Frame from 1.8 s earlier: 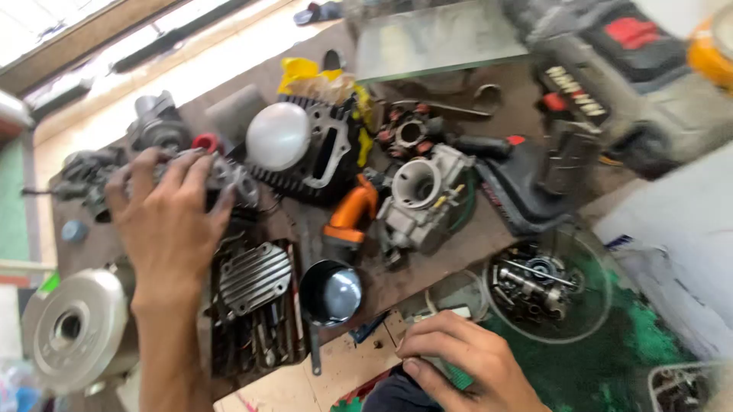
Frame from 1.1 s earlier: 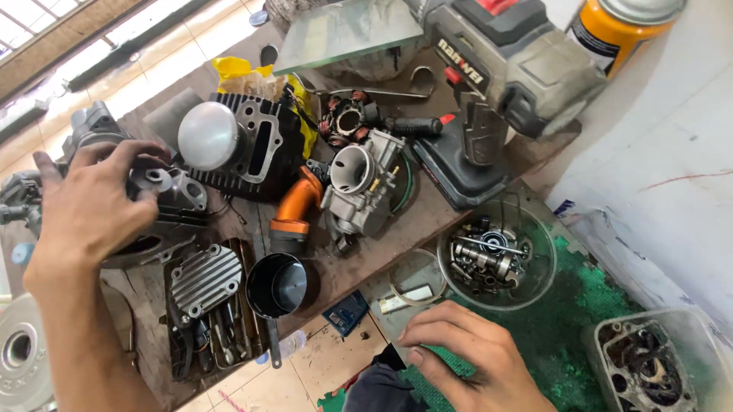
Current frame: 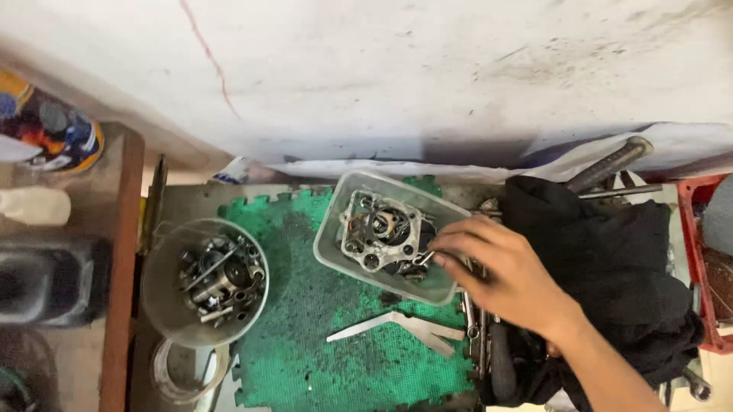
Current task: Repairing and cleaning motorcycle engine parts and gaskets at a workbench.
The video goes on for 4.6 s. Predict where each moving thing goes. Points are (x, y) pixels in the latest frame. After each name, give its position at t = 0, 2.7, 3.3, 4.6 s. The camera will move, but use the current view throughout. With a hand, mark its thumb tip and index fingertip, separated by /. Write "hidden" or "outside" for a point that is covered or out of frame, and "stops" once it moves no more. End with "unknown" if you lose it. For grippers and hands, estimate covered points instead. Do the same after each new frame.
metal cylinder gasket: (381, 232) (389, 258) (318, 321) (361, 313)
clear rectangular plastic parts container: (392, 237) (392, 237) (398, 244) (539, 237)
left hand: (55, 324)/(53, 294) (258, 407)/(264, 370) (290, 340)/(301, 316) (348, 309)/(344, 302)
right hand: (438, 270)/(433, 253) (438, 266)/(424, 263) (415, 263)/(424, 218) (587, 268)/(596, 229)

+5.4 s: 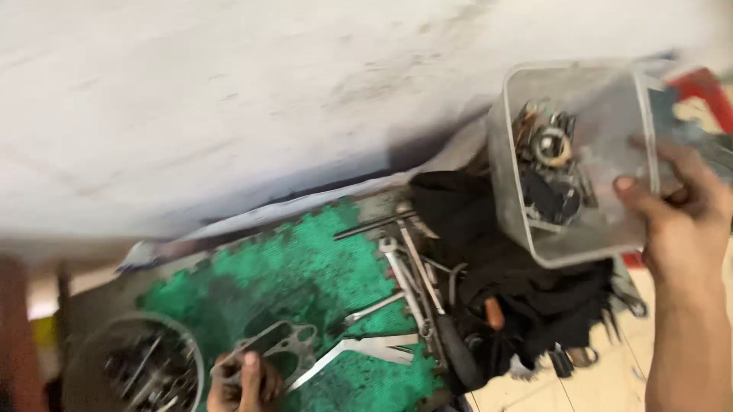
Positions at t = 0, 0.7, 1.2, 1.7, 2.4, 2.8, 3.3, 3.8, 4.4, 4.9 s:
metal cylinder gasket: (273, 355) (342, 334) (277, 324) (267, 341) outside outside (317, 368) (304, 354) (245, 368) (248, 359)
clear rectangular plastic parts container: (575, 162) (619, 167) (614, 163) (610, 159) hidden hidden (599, 166) stops
metal feeler gauge: (357, 347) (357, 347) (357, 347) (357, 347) (357, 347) (357, 347) (357, 347) (357, 347) (356, 345) (303, 399)
small metal-handled brush: (366, 311) (366, 311) (366, 311) (366, 311) (313, 312) (180, 404) (435, 238) (439, 255) stops
left hand: (248, 354)/(248, 356) (322, 330)/(320, 333) (251, 334)/(253, 330) (249, 355)/(248, 347) outside outside (306, 367)/(301, 354) (290, 362)/(281, 350) (237, 381)/(224, 376) outside/(258, 392)
right hand: (617, 192)/(641, 150) (666, 168)/(676, 148) unknown

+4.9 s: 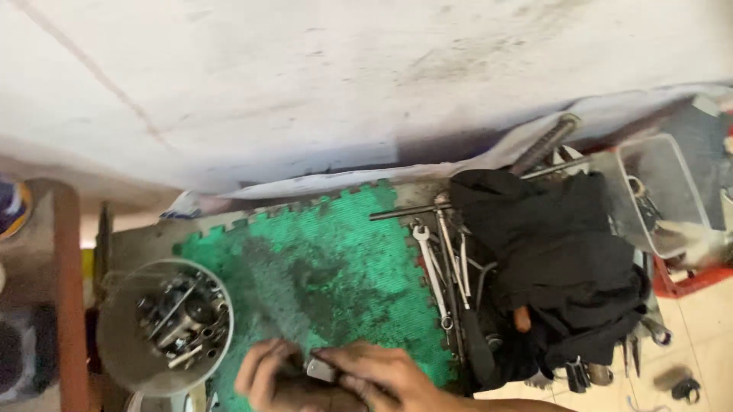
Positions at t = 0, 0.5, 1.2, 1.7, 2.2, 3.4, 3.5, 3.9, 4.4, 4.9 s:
metal cylinder gasket: (278, 320) (360, 317) (345, 312) (367, 299) (312, 331) (376, 318) (379, 319) (378, 329) (353, 327) (317, 350)
metal feeler gauge: (322, 370) (517, 227) hidden hidden hidden hidden hidden hidden hidden hidden
dark gray sandpaper sheet with tape: (693, 143) (693, 143) (693, 143) hidden hidden (303, 280) stops
left hand: (296, 382)/(282, 353) (348, 316)/(342, 311) (316, 310)/(318, 306) (322, 292)/(330, 286) (296, 356)/(285, 340) (318, 328)/(304, 316) (322, 329)/(309, 317) (319, 338)/(304, 333) (297, 340)/(284, 337) (250, 366)/(278, 355)
right hand: (349, 381)/(329, 356) (559, 262)/(548, 235) (725, 189)/(728, 179) unknown

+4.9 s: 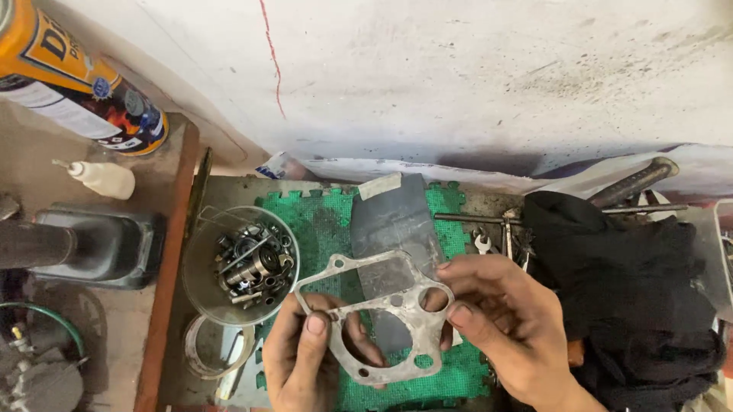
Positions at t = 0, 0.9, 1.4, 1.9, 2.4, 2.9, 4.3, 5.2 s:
metal cylinder gasket: (376, 317) (399, 306) (391, 303) (400, 315) (398, 336) (387, 328) (378, 308) (383, 349)
left hand: (315, 317)/(337, 315) (334, 328)/(356, 305) (336, 312)/(343, 295) (378, 310)/(341, 261) (360, 312)/(347, 303) (360, 309)/(348, 306) (392, 328)/(382, 291) (384, 354)/(377, 318)
right hand: (460, 310)/(449, 273) (481, 289)/(480, 264) (475, 302)/(475, 288) (459, 302)/(468, 276) (459, 324)/(454, 301) (429, 374)/(427, 359) (451, 278)/(437, 270) (393, 330)/(401, 303)

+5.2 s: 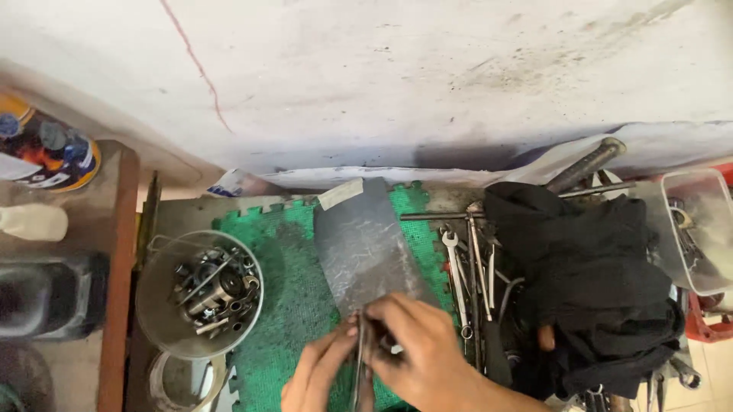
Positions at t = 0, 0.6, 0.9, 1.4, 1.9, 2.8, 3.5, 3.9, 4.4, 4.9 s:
metal cylinder gasket: (361, 360) (295, 328) (336, 346) (337, 359) (351, 314) (343, 339) (367, 349) (370, 342) (364, 353) (349, 361)
dark gray sandpaper sheet with tape: (366, 252) (372, 264) (393, 257) (391, 246) stops
left hand: (365, 363)/(353, 329) (324, 354)/(300, 285) (351, 386)/(354, 301) (270, 331)/(374, 300) (294, 339)/(331, 308) (347, 345)/(346, 325) (351, 361)/(346, 355) (354, 360)/(348, 351) (351, 360)/(341, 351) (328, 369)/(329, 352)
right hand: (370, 339)/(375, 312) (424, 294)/(435, 269) (444, 272)/(446, 247) (362, 318)/(355, 280) (385, 290)/(388, 273) (354, 347)/(362, 311) (380, 332)/(380, 332) (385, 337)/(393, 326) (386, 332)/(395, 333) (375, 340)/(391, 348)

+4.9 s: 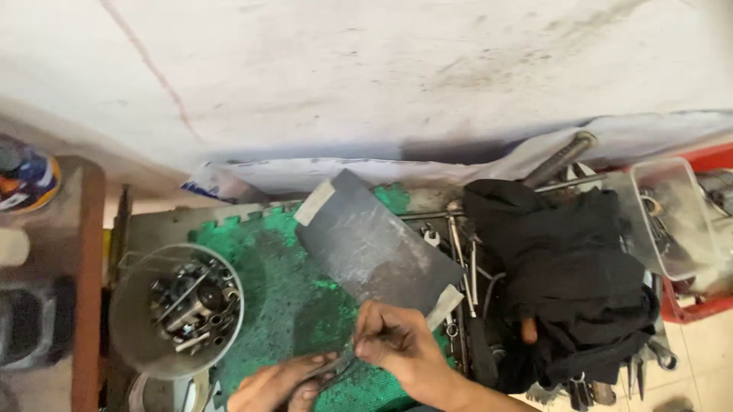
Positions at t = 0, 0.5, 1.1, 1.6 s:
metal cylinder gasket: (336, 366) (328, 352) (310, 358) (308, 354)
dark gray sandpaper sheet with tape: (376, 250) (376, 250) (376, 250) (342, 287)
left hand: (315, 376)/(315, 359) (295, 374)/(319, 313) (277, 373)/(298, 317) (276, 353)/(288, 312)
right hand: (360, 344)/(378, 350) (331, 353)/(347, 297) (419, 305)/(435, 273) (414, 314)/(415, 274)

